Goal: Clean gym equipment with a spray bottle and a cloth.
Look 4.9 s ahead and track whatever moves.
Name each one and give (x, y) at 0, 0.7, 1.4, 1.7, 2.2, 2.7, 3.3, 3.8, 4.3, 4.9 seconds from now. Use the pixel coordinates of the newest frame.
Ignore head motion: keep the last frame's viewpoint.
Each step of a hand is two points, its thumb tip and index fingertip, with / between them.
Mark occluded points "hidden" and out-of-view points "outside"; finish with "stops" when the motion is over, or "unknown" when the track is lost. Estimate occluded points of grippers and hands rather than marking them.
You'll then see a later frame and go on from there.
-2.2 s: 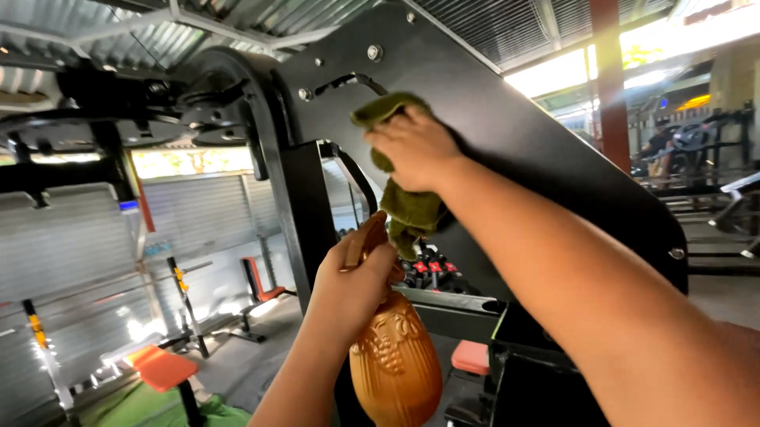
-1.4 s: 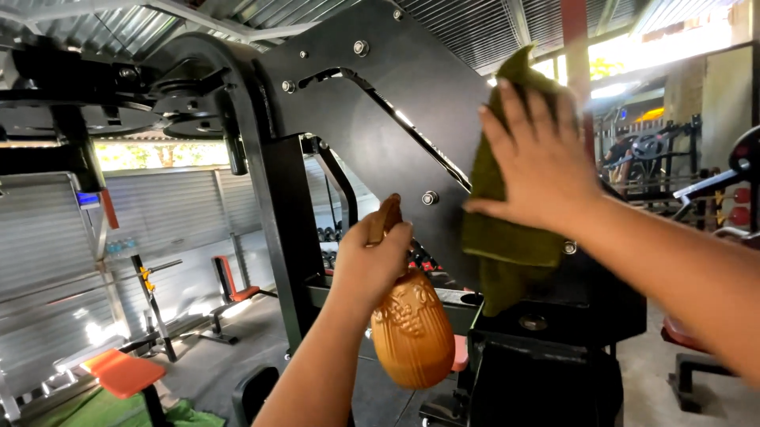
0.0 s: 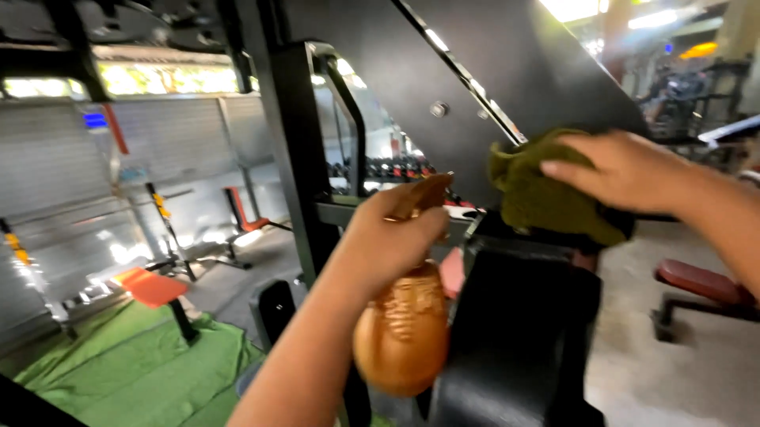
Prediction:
orange spray bottle: (401, 314) (391, 345) (366, 374) (352, 392) outside outside outside outside outside outside
olive green cloth: (546, 192) (504, 257) (463, 258) (423, 349) (396, 312) (433, 292) outside (412, 306) (430, 383) (434, 402)
left hand: (440, 210)/(438, 180) (418, 251)/(426, 238) (380, 282)/(385, 249) (362, 311)/(366, 275) (353, 360)/(347, 333) (337, 401)/(331, 369) (332, 410)/(331, 386) (354, 394)/(349, 382) (360, 405)/(357, 389) (364, 414)/(369, 399)
right hand: (556, 171)/(548, 140) (476, 237)/(448, 207) (440, 240)/(427, 214) (409, 347)/(385, 300) (385, 309)/(379, 272) (398, 271)/(388, 221) outside/(381, 424) (394, 294)/(413, 249) (423, 401)/(415, 333) (389, 414)/(426, 378)

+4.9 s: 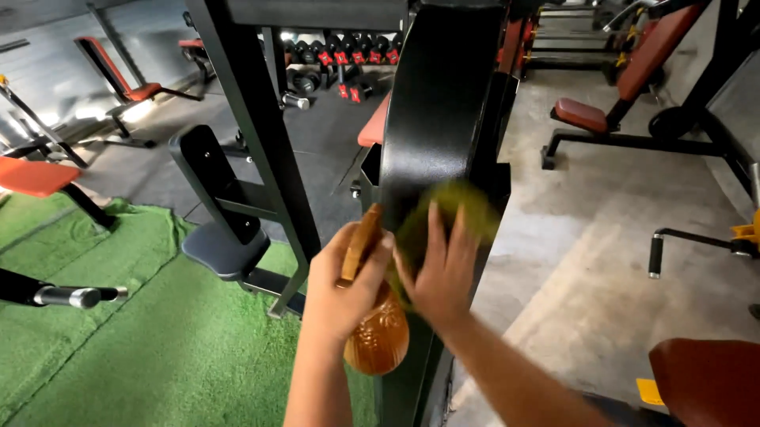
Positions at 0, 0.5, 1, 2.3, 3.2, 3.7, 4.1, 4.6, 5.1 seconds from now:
orange spray bottle: (378, 320) (360, 346) (349, 380) (351, 217) (331, 156) (322, 155) (330, 151) (329, 151) (300, 153)
olive green cloth: (442, 231) (433, 204) (396, 242) (409, 167) (354, 2) outside (413, 8) (407, 37) (407, 45)
left hand: (387, 243)/(385, 232) (376, 282)/(364, 269) (363, 322)/(360, 293) (359, 162)/(354, 130) (341, 67)/(350, 50) (339, 68)/(345, 57) (351, 66)/(354, 63) (342, 66)/(341, 58) (312, 63)/(313, 65)
right hand: (394, 251)/(436, 209) (412, 208)/(436, 150) (386, 268)/(370, 231) (384, 173)/(376, 117) outside outside outside outside outside

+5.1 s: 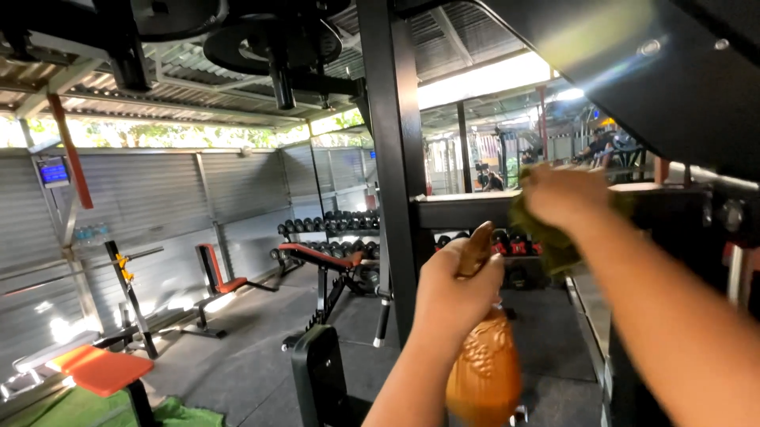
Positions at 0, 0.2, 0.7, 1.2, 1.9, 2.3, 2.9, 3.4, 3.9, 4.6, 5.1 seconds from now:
orange spray bottle: (484, 353) (468, 361) (439, 372) (418, 378) (402, 389) (420, 383) outside outside outside outside outside
olive green cloth: (549, 228) (492, 237) (474, 206) (457, 197) (463, 316) (441, 236) (460, 416) (450, 372) outside (459, 412) (464, 361)
left hand: (500, 257)/(493, 257) (475, 272)/(472, 264) (443, 293)/(435, 286) (428, 295)/(417, 294) (421, 321)/(416, 313) (437, 328)/(431, 317) (420, 422)/(417, 402) outside/(411, 408) outside/(409, 414) outside/(417, 424) outside
right hand: (524, 181)/(534, 175) (451, 216)/(461, 204) (462, 204)/(508, 171) (466, 176)/(479, 159) (435, 324)/(489, 299) (459, 211)/(482, 200) outside/(463, 399) (459, 382)/(459, 365) outside/(439, 423) (458, 385)/(449, 377) (472, 356)/(461, 348)

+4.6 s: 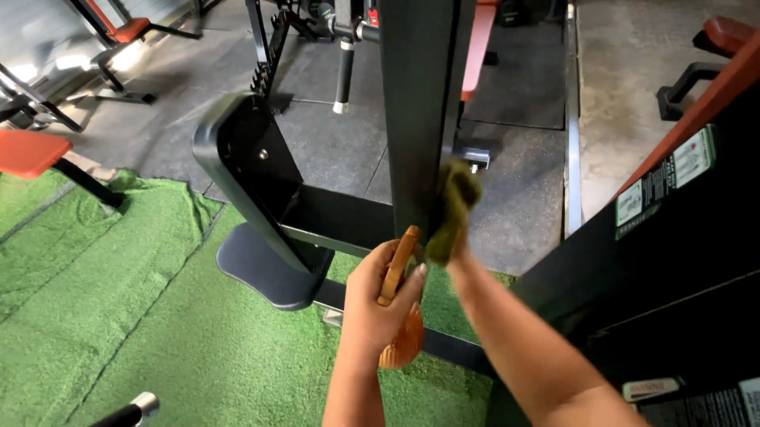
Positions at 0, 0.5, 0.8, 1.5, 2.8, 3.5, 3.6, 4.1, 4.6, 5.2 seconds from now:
orange spray bottle: (405, 327) (403, 339) (380, 332) (309, 330) (304, 327) (306, 331) (297, 343) (303, 343) (290, 357) (324, 325)
olive green cloth: (451, 211) (464, 156) (424, 156) (366, 237) (335, 231) (382, 242) (374, 243) (330, 209) (393, 234) (348, 158)
left hand: (424, 272)/(411, 248) (415, 279)/(402, 253) (373, 274)/(360, 254) (322, 287)/(315, 263) (303, 284)/(299, 258) (310, 286)/(307, 262) (298, 296)/(294, 272) (303, 300)/(292, 278) (294, 305)/(291, 280) (319, 274)/(309, 254)
right hand: (452, 183)/(439, 173) (477, 148)/(460, 137) (417, 175)/(451, 135) (351, 243)/(376, 203) (325, 253)/(313, 208) (363, 247)/(401, 205) (345, 257)/(388, 198) (309, 234)/(324, 178) (420, 258)/(397, 221) (343, 168)/(367, 126)

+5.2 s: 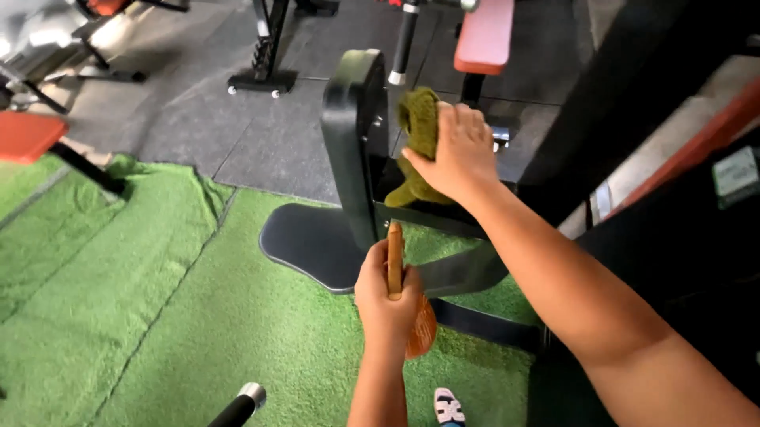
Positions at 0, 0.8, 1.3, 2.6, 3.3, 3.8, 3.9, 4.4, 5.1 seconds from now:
orange spray bottle: (419, 319) (414, 307) (413, 315) (512, 351) (495, 412) (459, 424) (452, 418) (424, 380) (393, 352)
olive green cloth: (420, 142) (415, 188) (463, 182) (607, 145) (507, 282) (623, 179) (544, 191) (512, 273) (487, 294)
left hand: (409, 266)/(393, 245) (410, 260)/(397, 239) (406, 262)/(392, 242) (513, 296)/(498, 267) (477, 362)/(458, 333) (443, 374)/(426, 341) (438, 373)/(418, 342) (413, 350)/(396, 333) (388, 322)/(381, 310)
right hand: (414, 154)/(443, 108) (414, 166)/(434, 175) (456, 188)/(492, 159) (644, 134)/(616, 113) (534, 249)/(510, 250) (627, 194)/(655, 137) (493, 214)/(520, 172) (486, 292)/(476, 271) (463, 300)/(458, 283)

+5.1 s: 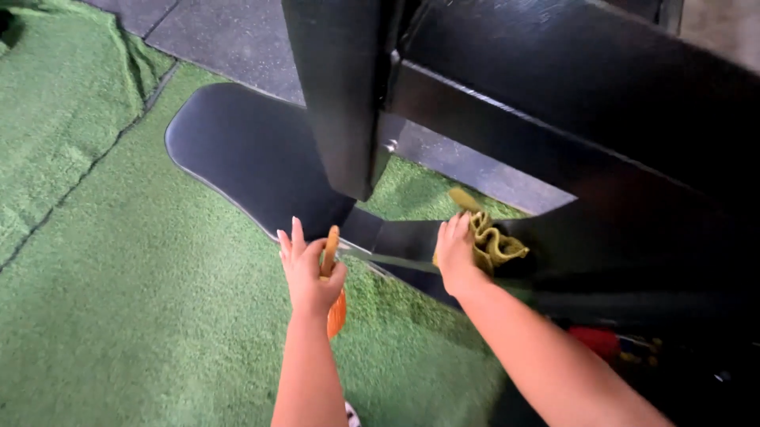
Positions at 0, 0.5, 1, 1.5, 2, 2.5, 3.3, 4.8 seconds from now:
orange spray bottle: (336, 306) (287, 301) (283, 298) (290, 299) (292, 303) (293, 307) (428, 385) outside
olive green cloth: (487, 241) (428, 225) (418, 240) (424, 238) (377, 226) (402, 245) (505, 240) (542, 232)
left hand: (336, 261)/(328, 242) (344, 266)/(341, 248) (343, 265)/(342, 256) (349, 268)/(346, 257) (349, 266)/(343, 262) (350, 260)/(344, 256) (435, 340)/(431, 303) (605, 369)/(597, 303)
right hand: (451, 243)/(450, 220) (384, 246)/(400, 212) (396, 249)/(398, 230) (389, 219)/(396, 210) (376, 254)/(368, 232) (410, 261)/(410, 249) (504, 262)/(513, 245) (559, 236)/(568, 212)

